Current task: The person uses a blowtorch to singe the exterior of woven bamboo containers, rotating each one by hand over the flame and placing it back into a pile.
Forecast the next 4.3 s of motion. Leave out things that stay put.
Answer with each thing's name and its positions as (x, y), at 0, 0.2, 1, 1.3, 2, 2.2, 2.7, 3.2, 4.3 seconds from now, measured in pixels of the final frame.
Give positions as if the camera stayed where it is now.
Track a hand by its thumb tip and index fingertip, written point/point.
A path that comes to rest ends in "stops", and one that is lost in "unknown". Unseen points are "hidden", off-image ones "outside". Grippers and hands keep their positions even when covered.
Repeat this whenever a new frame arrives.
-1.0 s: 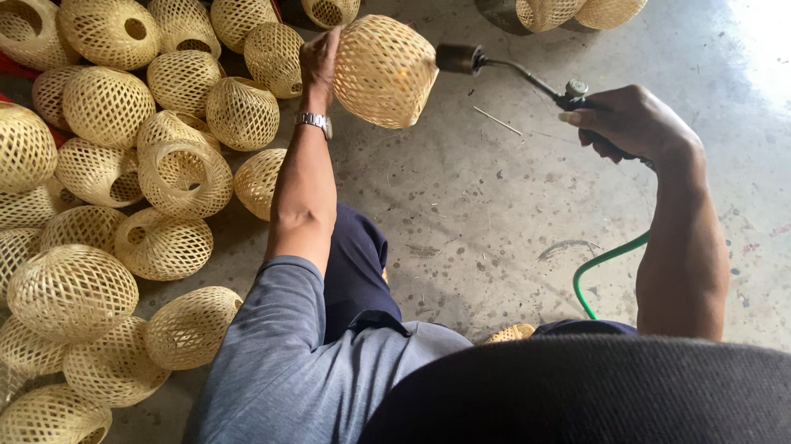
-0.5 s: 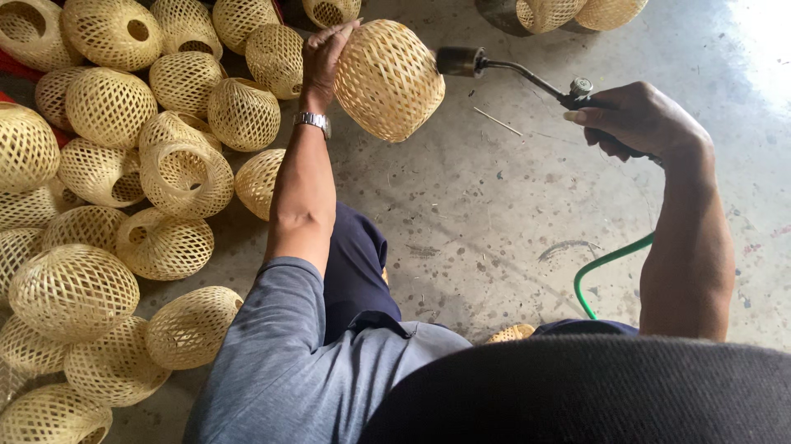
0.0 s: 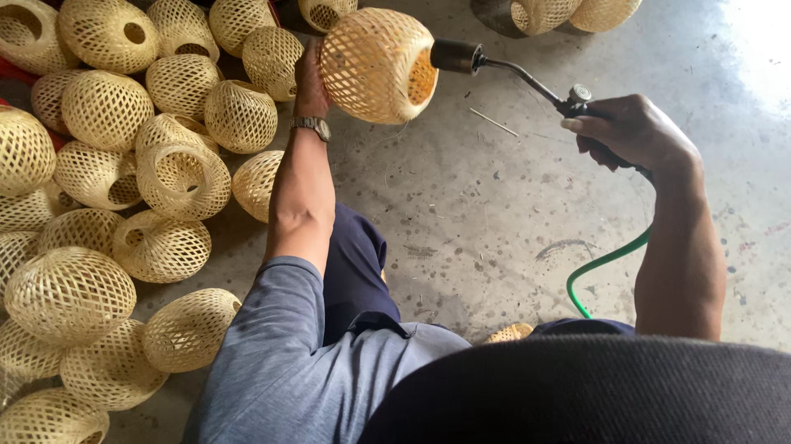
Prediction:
woven bamboo container: (377, 67) (377, 56) (371, 51) (374, 53) (459, 110) (468, 111) (478, 126) (412, 67) (374, 45)
blowtorch with green hose: (570, 107) (566, 107) (543, 107) (551, 107) (551, 75) (548, 79) (527, 97) (559, 92) (529, 113)
left hand: (313, 37)/(331, 39) (312, 43)/(327, 47) (311, 40)/(324, 49) (310, 50)/(328, 54) (425, 66)/(441, 81) (425, 70)/(442, 88) (510, 167)/(498, 143) (423, 71)/(413, 70) (328, 49)/(335, 42)
right hand: (568, 124)/(582, 143) (562, 122)/(577, 142) (543, 128)/(555, 142) (550, 126)/(568, 143) (514, 108)/(550, 109) (519, 105)/(543, 113) (506, 122)/(531, 126) (549, 102)/(555, 122) (520, 133)/(531, 145)

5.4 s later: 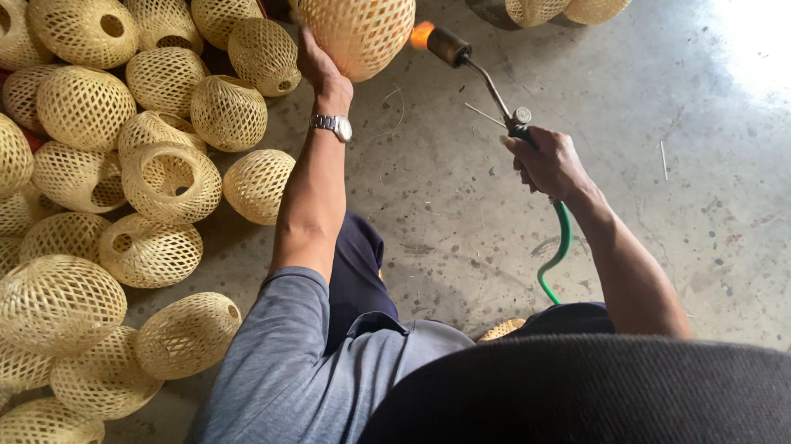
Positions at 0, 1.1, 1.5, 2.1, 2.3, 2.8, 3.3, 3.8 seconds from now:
woven bamboo container: (356, 27) (352, 25) (360, 31) (359, 29) (354, 31) (365, 42) (374, 47) (366, 51)
blowtorch with green hose: (514, 125) (509, 120) (493, 137) (497, 131) (509, 127) (501, 128) (499, 133) (517, 130)
left hand: (305, 28)/(311, 19) (290, 27)/(290, 18) (304, 28)/(311, 21) (321, 17)/(324, 19) (324, 20)/(324, 24) (330, 23)/(340, 47) (335, 23)/(346, 45) (314, 29)/(330, 33)

